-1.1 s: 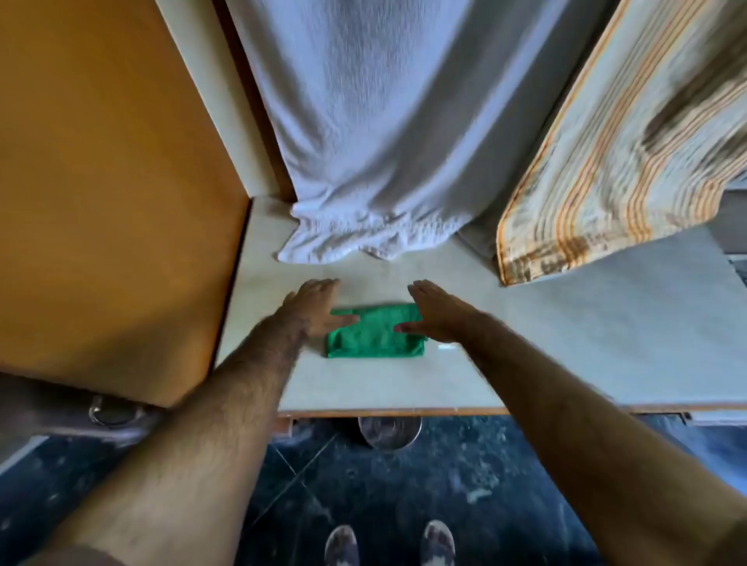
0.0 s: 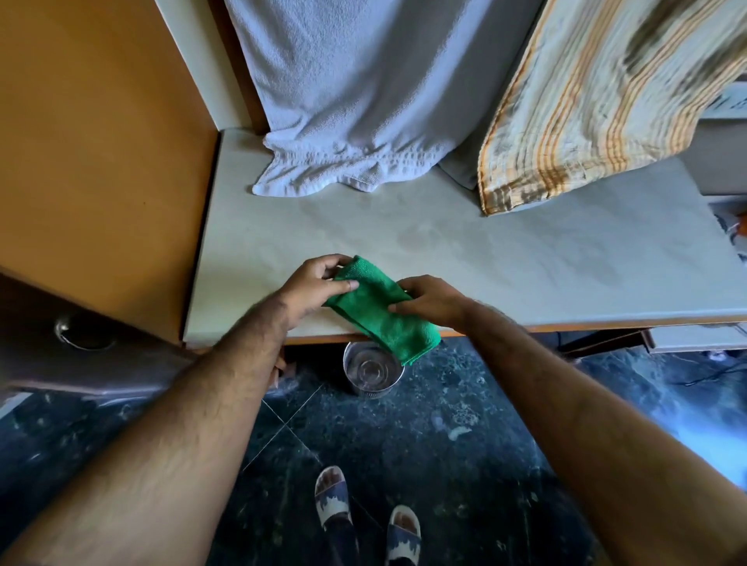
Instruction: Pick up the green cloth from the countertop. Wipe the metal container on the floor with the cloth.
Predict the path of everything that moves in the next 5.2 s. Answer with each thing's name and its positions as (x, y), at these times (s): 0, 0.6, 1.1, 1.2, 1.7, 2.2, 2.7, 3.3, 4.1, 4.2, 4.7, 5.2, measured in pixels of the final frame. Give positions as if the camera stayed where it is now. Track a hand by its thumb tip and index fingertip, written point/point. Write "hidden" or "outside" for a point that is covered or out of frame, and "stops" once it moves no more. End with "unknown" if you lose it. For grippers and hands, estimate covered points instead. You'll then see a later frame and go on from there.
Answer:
green cloth: (382, 308) (377, 415) (333, 410) (333, 404) (349, 379) (355, 381) (362, 379) (366, 378) (369, 380) (360, 385) (377, 382) (362, 377)
perforated metal container: (372, 366) (372, 366) (372, 366) (372, 366) (370, 374) (370, 387) (368, 389) (366, 387) (367, 395) (368, 394) (370, 410) (370, 396)
left hand: (354, 288)/(359, 269) (366, 399)/(354, 391) (332, 391)/(339, 397) (332, 386)/(339, 391) (350, 362)/(345, 356) (355, 363)/(351, 364) (369, 372)/(363, 357) (377, 370)/(372, 358) (380, 380)/(375, 364) (368, 382)/(363, 369) (381, 368)/(382, 362) (362, 358)/(363, 362)
right hand: (392, 308)/(388, 299) (379, 414)/(376, 405) (370, 401)/(369, 382) (367, 400)/(368, 380) (360, 380)/(360, 377) (378, 390)/(375, 380) (383, 398)/(382, 389) (386, 404)/(383, 397) (383, 386)/(381, 375) (382, 379)/(382, 371) (380, 391)/(376, 386) (383, 403)/(377, 395)

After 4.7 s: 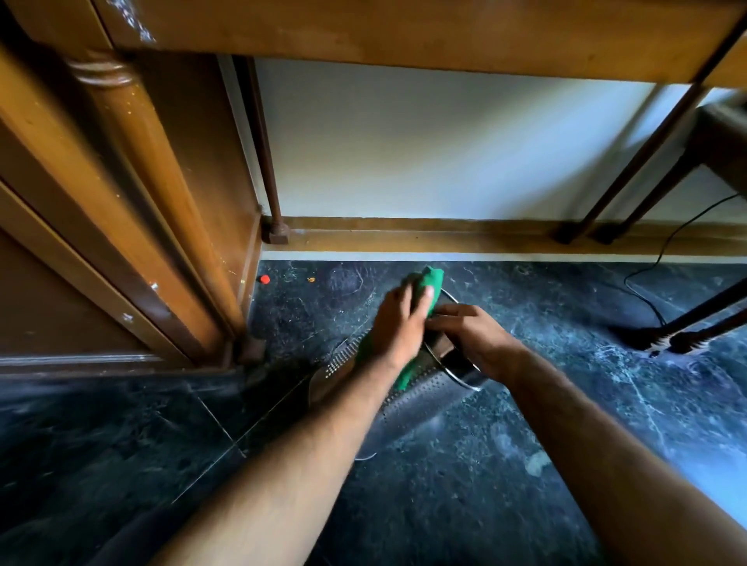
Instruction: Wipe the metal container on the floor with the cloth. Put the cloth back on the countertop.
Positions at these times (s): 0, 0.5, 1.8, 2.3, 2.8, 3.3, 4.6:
green cloth: (414, 327) (381, 332) (366, 341) (373, 329) (358, 316) (398, 242) outside
perforated metal container: (403, 376) (401, 349) (406, 354) (416, 328) (405, 332) (399, 355) (399, 355)
left hand: (426, 288)/(422, 291) (384, 288)/(383, 306) (370, 291)/(365, 315) (348, 280)/(352, 284) (315, 271)/(311, 271) (347, 179)/(371, 207) outside
right hand: (426, 332)/(416, 324) (429, 362)/(418, 344) (430, 336)/(420, 323) (408, 348)/(396, 327) (401, 343)/(384, 326) (437, 247)/(431, 227) outside

